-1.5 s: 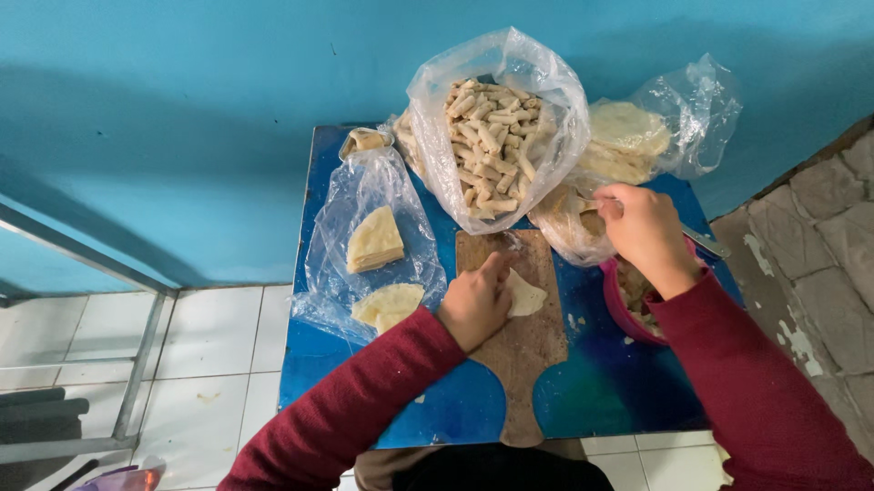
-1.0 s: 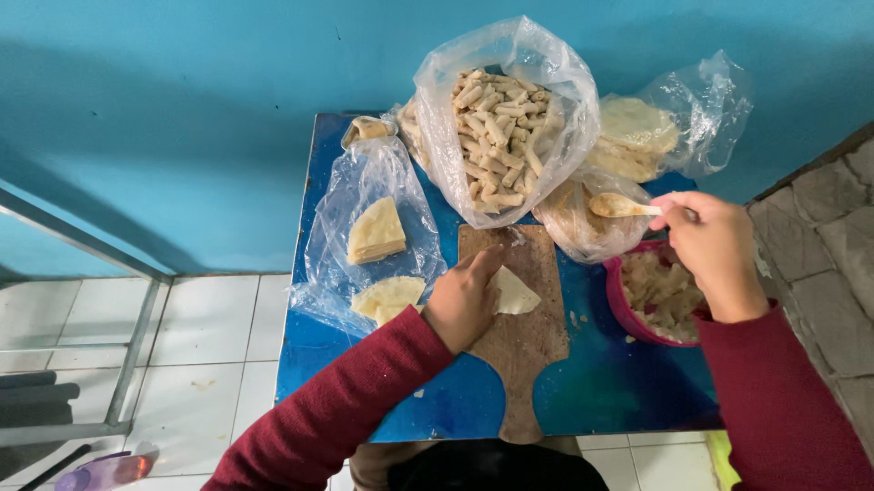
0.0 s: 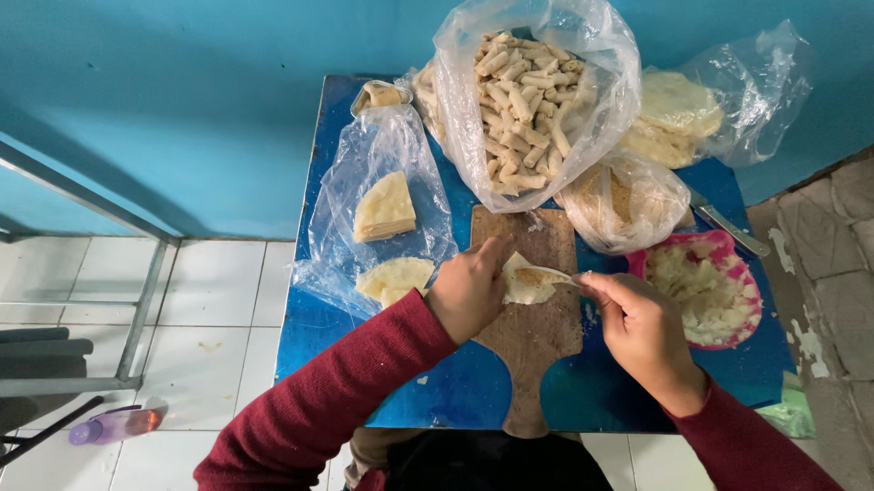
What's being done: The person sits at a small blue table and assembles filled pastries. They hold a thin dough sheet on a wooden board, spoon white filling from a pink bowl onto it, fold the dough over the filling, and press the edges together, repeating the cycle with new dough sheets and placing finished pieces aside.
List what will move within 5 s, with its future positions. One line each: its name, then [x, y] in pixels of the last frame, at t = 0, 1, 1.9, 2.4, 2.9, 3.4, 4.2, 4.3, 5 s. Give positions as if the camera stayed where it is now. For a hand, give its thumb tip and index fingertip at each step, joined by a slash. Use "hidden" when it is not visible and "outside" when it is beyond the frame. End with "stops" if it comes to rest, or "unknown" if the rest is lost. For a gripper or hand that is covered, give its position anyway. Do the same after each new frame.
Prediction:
small plastic spoon: [545, 276] [658, 209] [635, 202] stops
left hand: [498, 275]/[508, 238] [500, 274]/[509, 241] [500, 275]/[507, 239] [495, 274]/[502, 239] [487, 272]/[496, 241] [493, 271]/[502, 235] [490, 272]/[497, 241] [490, 268]/[496, 238] [486, 270]/[490, 239]
right hand: [598, 288]/[585, 276] [717, 224]/[708, 215] [660, 327]/[668, 313] [570, 290]/[531, 260] [598, 283]/[575, 265] [674, 347]/[681, 328] [570, 297]/[531, 262] [546, 276]/[507, 245] [556, 279]/[521, 258]

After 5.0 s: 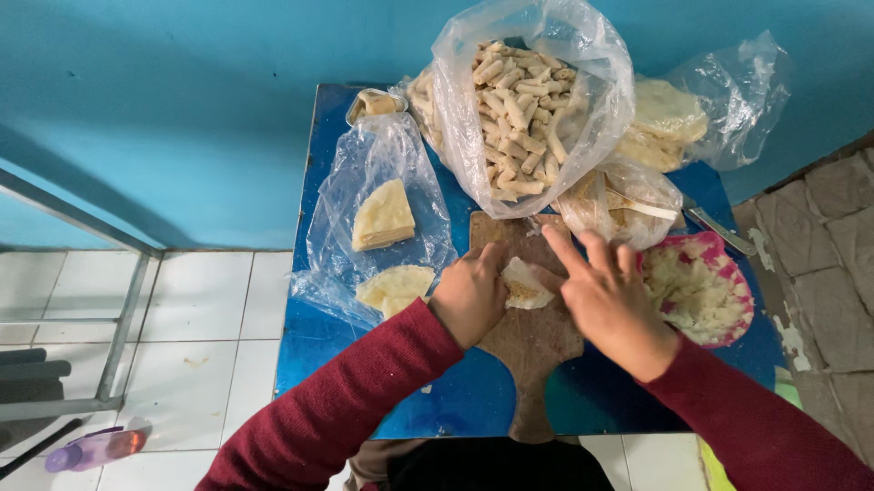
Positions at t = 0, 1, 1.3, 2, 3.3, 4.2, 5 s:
thin dough wrapper with filling: [524, 285] [528, 287] [525, 285] [525, 281] [524, 265] [524, 254] [534, 254]
left hand: [499, 277]/[501, 247] [515, 280]/[521, 250] [513, 284]/[521, 254] [515, 309]/[522, 286] [510, 276]/[517, 256] [513, 272]/[512, 247] [388, 305]/[394, 288]
right hand: [569, 285]/[534, 265] [550, 297]/[554, 291] [544, 290]/[545, 276] [551, 308]/[538, 290] [541, 268]/[538, 264] [541, 261]/[532, 255] [548, 255]/[543, 243]

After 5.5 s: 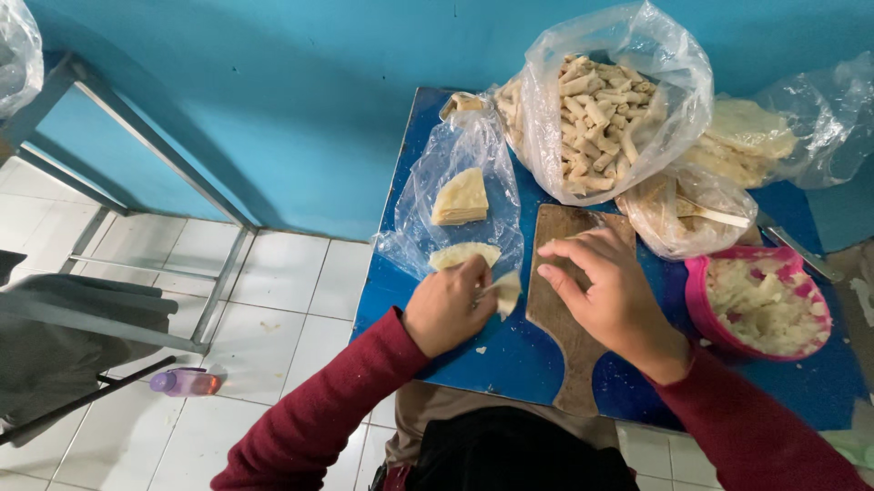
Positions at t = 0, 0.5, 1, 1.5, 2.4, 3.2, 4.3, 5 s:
thin wedge-shaped dough sheet: [504, 292] [589, 241] [646, 201] [591, 228] [608, 200] stops
thin wedge-shaped dough sheet: hidden hidden [558, 229] [567, 236] [583, 248] [601, 236] [593, 245] [603, 260]
thin wedge-shaped dough sheet: [464, 255] [464, 255] [464, 255] [464, 255] [464, 255] [464, 255] [494, 258] [591, 232]
left hand: [490, 294]/[479, 282] [565, 222]/[583, 241] [549, 212]/[555, 226] [569, 226]/[574, 221] [581, 257]/[570, 236] [574, 252]/[589, 203] [492, 253]/[484, 237] [606, 238]/[607, 219]
right hand: [544, 269]/[549, 247] [599, 249]/[600, 240] [656, 210]/[652, 209] [605, 234]/[607, 212] [597, 239]/[606, 200] [616, 220]/[601, 197] [600, 237]/[608, 202] [621, 236]/[630, 230]

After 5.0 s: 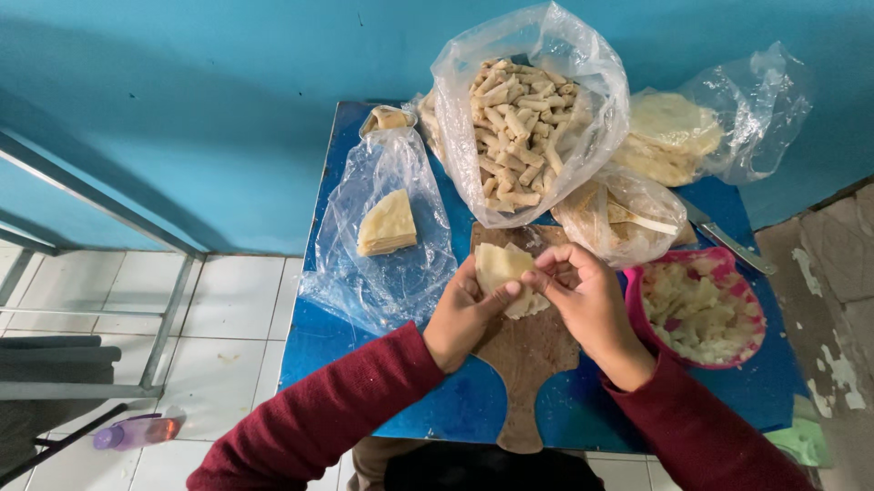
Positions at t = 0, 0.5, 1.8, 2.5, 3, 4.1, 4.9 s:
thin wedge-shaped dough sheet: hidden hidden [445, 251] [499, 282] [503, 292] stops
thin wedge-shaped dough sheet: hidden hidden hidden [461, 248] [460, 249] [516, 277] [524, 287]
left hand: [511, 280]/[514, 257] [471, 260]/[513, 264] [442, 263]/[444, 251] [454, 263]/[458, 250] [450, 262]/[455, 249] [497, 287]/[499, 276] [496, 297]/[499, 270]
right hand: [530, 273]/[539, 265] [534, 269]/[533, 262] [524, 308]/[524, 301] [529, 300]/[533, 286] [540, 290]/[558, 285] [537, 287]/[538, 286] [558, 280]/[559, 265]

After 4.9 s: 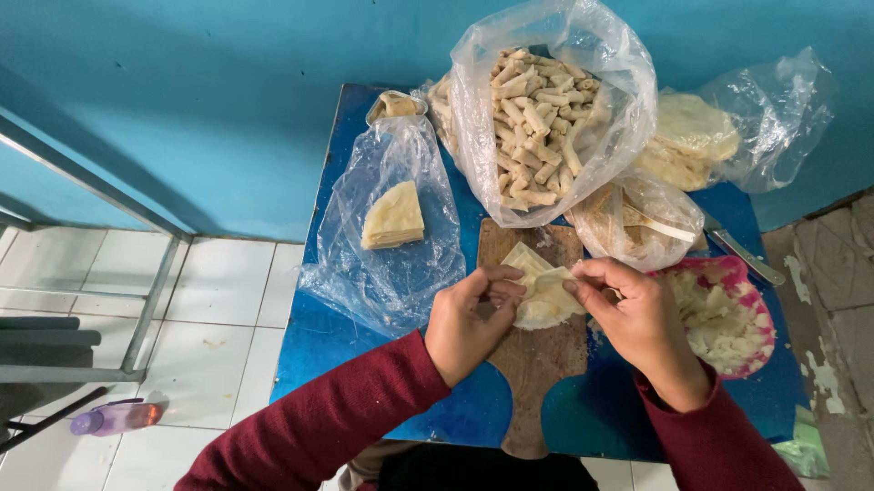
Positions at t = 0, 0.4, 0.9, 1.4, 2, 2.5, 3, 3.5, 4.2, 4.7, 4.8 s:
thin wedge-shaped dough sheet: [544, 296] [542, 302] [533, 316] [537, 325] stops
thin dough sheet with holes: hidden hidden hidden [564, 310] [542, 307] [537, 319] [421, 316] stops
thin wedge-shaped dough sheet: hidden hidden hidden hidden hidden [394, 212] [398, 206] [399, 201] [541, 296] [534, 311] [531, 311]
left hand: [510, 304]/[515, 275] [506, 300]/[510, 282] [503, 321]/[500, 312] [520, 313]/[521, 292] [521, 313]/[515, 284] [528, 317]/[528, 308] [403, 256]/[415, 245] [385, 210]/[384, 210] [523, 285]/[526, 258] [516, 294]/[528, 291] [518, 296]/[525, 295]
right hand: [573, 287]/[574, 272] [564, 293]/[564, 286] [549, 313]/[560, 306] [576, 313]/[562, 268] [569, 304]/[565, 254] [555, 320]/[550, 257] [554, 318]/[540, 277] [551, 314]/[537, 280] [560, 304]/[558, 269] [552, 297]/[556, 288] [545, 303]/[553, 284]

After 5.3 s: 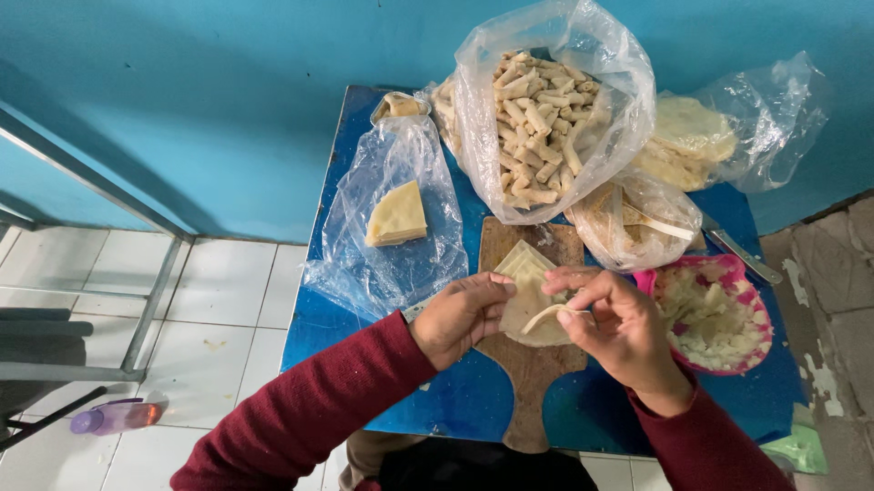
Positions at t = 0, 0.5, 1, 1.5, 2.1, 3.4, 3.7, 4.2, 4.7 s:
thin wedge-shaped dough sheet: [526, 310] [538, 325] stops
thin wedge-shaped dough sheet: [549, 316] [561, 342] [573, 367] [585, 393] [539, 403] hidden [556, 377] stops
thin wedge-shaped dough sheet: hidden hidden hidden hidden [577, 394] [591, 420] [582, 413] [544, 418] [555, 387]
left hand: [507, 287]/[512, 286] [522, 320]/[525, 305] [526, 338]/[511, 311] [555, 395]/[553, 371] [526, 407]/[529, 402] [561, 405]/[561, 378] [568, 410]/[569, 405] [530, 398]/[539, 410] [542, 385]/[533, 367]
right hand: [564, 319]/[577, 311] [555, 324]/[554, 325] [549, 327]/[563, 321] [591, 383]/[586, 341] [606, 387]/[590, 368] [605, 399]/[600, 359] [594, 394]/[597, 371] [638, 392]/[627, 384] [571, 377]/[573, 367]

